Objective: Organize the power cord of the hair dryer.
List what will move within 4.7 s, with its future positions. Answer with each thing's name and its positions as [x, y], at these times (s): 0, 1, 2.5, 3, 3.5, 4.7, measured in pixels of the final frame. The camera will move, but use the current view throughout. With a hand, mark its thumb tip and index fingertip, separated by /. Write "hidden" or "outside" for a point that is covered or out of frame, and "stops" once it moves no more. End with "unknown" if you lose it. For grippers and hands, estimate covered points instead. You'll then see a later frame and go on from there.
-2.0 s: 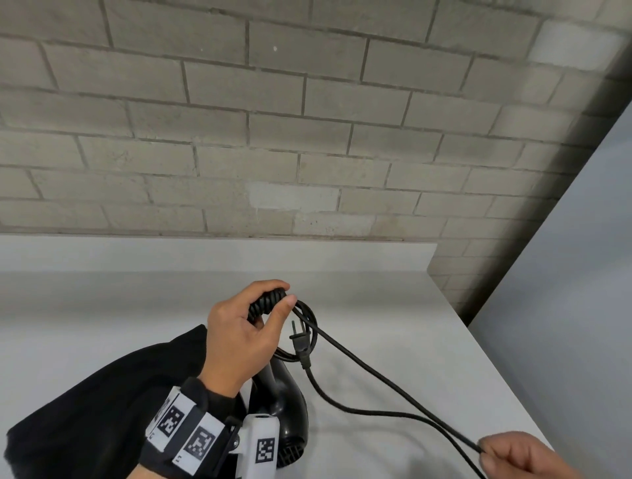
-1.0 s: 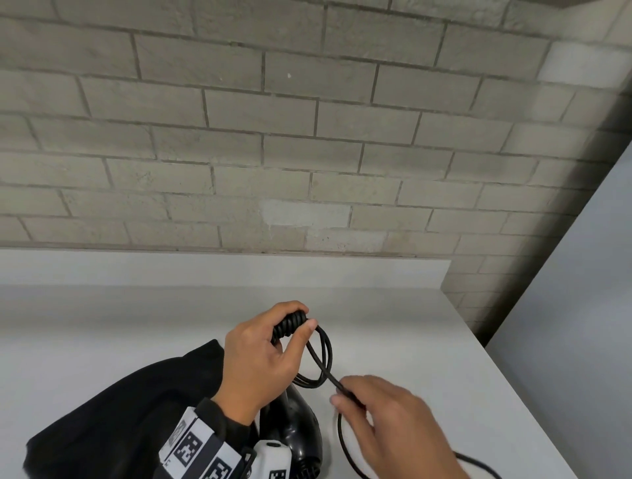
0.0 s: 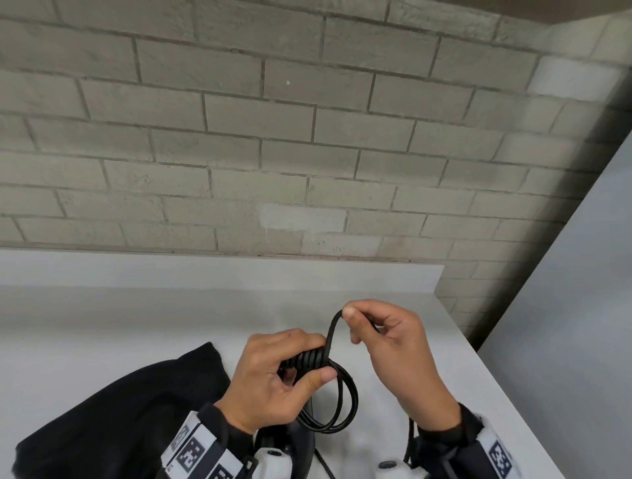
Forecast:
black hair dryer with power cord: [316, 397] [316, 383] [315, 373] [301, 362] hidden [309, 372]
left hand: [334, 365]/[327, 349] [324, 344]/[320, 311] [323, 336]/[315, 322] [308, 324]/[301, 313] unknown
right hand: [346, 312]/[341, 321] [315, 396]/[314, 379] [348, 363]/[336, 385] [354, 428]/[359, 445] unknown

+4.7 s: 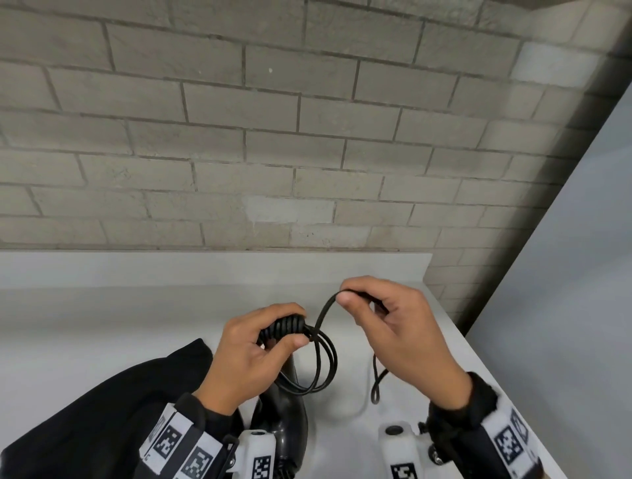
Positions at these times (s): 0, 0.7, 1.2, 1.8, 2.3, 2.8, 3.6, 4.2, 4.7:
black hair dryer with power cord: [299, 363] [306, 375] [300, 351] [305, 337] [306, 341] [310, 343] [297, 342] [279, 334] [285, 337]
left hand: [308, 333]/[305, 312] [323, 342]/[312, 327] [307, 322]/[303, 298] [314, 298]/[309, 295] [308, 311]/[307, 298] [314, 307]/[306, 295] [302, 304]/[296, 294] [280, 301]/[274, 292] [294, 304]/[285, 297]
right hand: [338, 296]/[337, 301] [324, 341]/[311, 354] [312, 359]/[305, 355] [317, 349]/[333, 314] [314, 344]/[308, 358] [337, 344]/[339, 349] [382, 404]/[388, 402] [437, 382]/[452, 411] [400, 409]/[417, 400]

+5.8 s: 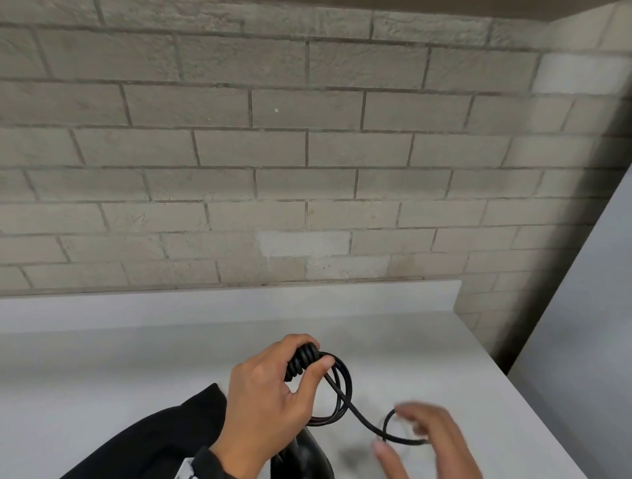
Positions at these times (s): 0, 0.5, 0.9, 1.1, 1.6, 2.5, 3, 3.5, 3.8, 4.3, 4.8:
black hair dryer with power cord: [316, 395] [322, 400] [325, 427] [329, 432] [331, 427] [324, 419] [326, 431] [327, 411] [318, 421] [333, 425] [334, 419]
left hand: [329, 362]/[319, 355] [327, 366]/[328, 350] [357, 407]/[340, 371] [355, 405]/[341, 379] [332, 388]/[332, 369] [330, 378]/[335, 362] [342, 391]/[347, 365] [341, 383]/[333, 357] [334, 380]/[329, 361] [351, 379]/[351, 356] [347, 373]/[344, 357]
right hand: [366, 447]/[378, 414] [370, 386]/[363, 384] [355, 351]/[350, 360] [351, 349]/[345, 361] [354, 373]/[336, 384] [333, 426]/[325, 424] [332, 430]/[325, 438] [329, 406]/[324, 402] [352, 395]/[357, 429] [370, 385]/[363, 438] [391, 450]/outside

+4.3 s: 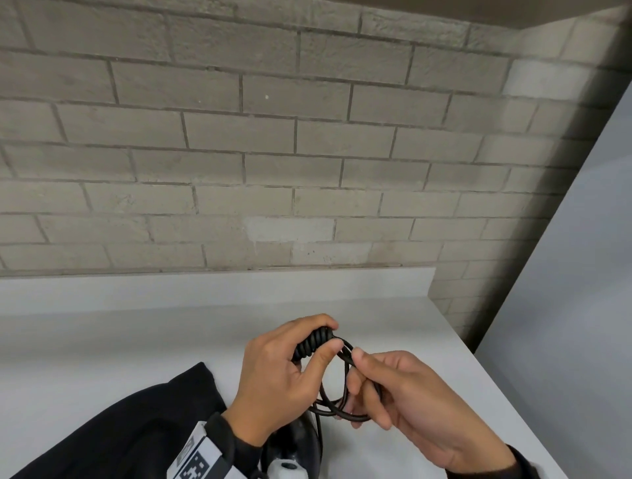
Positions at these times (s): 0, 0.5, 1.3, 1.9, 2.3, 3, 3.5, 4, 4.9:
black hair dryer with power cord: [321, 381] [321, 376] [325, 365] [284, 355] [293, 359] [313, 370] [307, 369] [311, 372] [317, 397]
left hand: [337, 341]/[337, 323] [334, 337]/[331, 324] [332, 327]/[332, 321] [281, 314]/[281, 305] [292, 320]/[291, 310] [321, 332]/[317, 320] [313, 331]/[309, 319] [320, 334]/[315, 321] [345, 378]/[335, 345]
right hand: [354, 346]/[347, 391] [371, 397]/[399, 423] [452, 356]/[409, 331] unknown

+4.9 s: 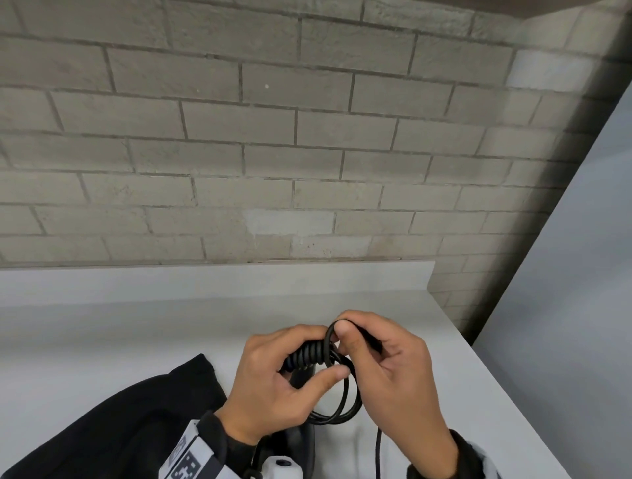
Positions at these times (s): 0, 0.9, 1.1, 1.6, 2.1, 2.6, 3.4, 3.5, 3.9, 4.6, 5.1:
black hair dryer with power cord: [318, 387] [317, 382] [316, 378] [319, 369] [322, 357] [321, 364] [320, 359] [328, 364] [326, 362] [301, 346] [305, 347]
left hand: [346, 368]/[336, 336] [326, 343]/[325, 318] [323, 334]/[324, 321] [333, 335]/[329, 339] [334, 319]/[337, 322] [338, 328]/[327, 311] [331, 320]/[321, 309] [338, 323]/[328, 313] [333, 318]/[327, 313] [302, 304]/[298, 299] [309, 306]/[303, 300]
right hand: [339, 324]/[330, 339] [311, 394]/[314, 364] [323, 387]/[322, 382] [329, 370]/[322, 366] [333, 355]/[336, 347] [335, 350]/[341, 379] [364, 362]/[352, 371] [385, 350]/[381, 379] [391, 395]/[392, 402] [419, 411]/[442, 443] [295, 424]/[309, 406]

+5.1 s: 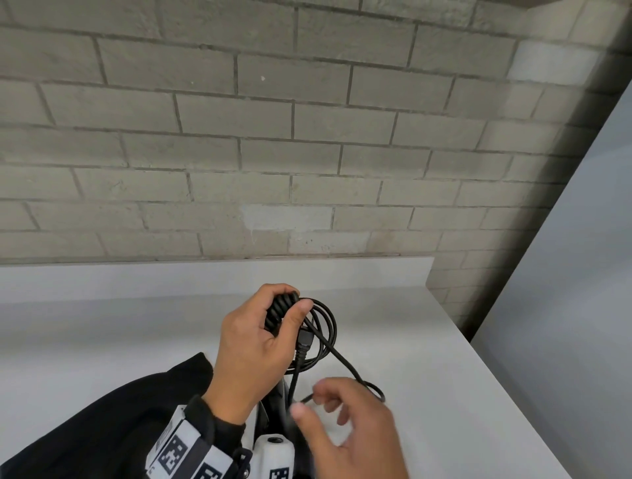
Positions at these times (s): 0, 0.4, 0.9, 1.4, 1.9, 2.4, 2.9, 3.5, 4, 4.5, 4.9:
black hair dryer with power cord: [301, 346] [290, 348] [300, 351] [302, 355] [316, 376] [312, 378] [307, 361] [308, 351] [310, 362] [305, 356] [287, 344]
left hand: [305, 304]/[299, 298] [293, 305]/[288, 298] [302, 310]/[298, 304] [311, 316]/[305, 307] [328, 334]/[329, 323] [333, 363]/[318, 334] [308, 322]/[308, 310] [314, 317]/[311, 309] [324, 322]/[321, 304] [314, 311]/[311, 297] [291, 301]/[290, 290]
right hand: [291, 423]/[306, 405] [316, 432]/[311, 435] [354, 466]/outside [354, 371]/[350, 368] [364, 319]/[361, 317] [333, 313]/[338, 340] [302, 389]/[306, 376] [315, 354]/[317, 342] [347, 330]/[354, 369] [353, 360]/[341, 382] [370, 449]/[387, 459]

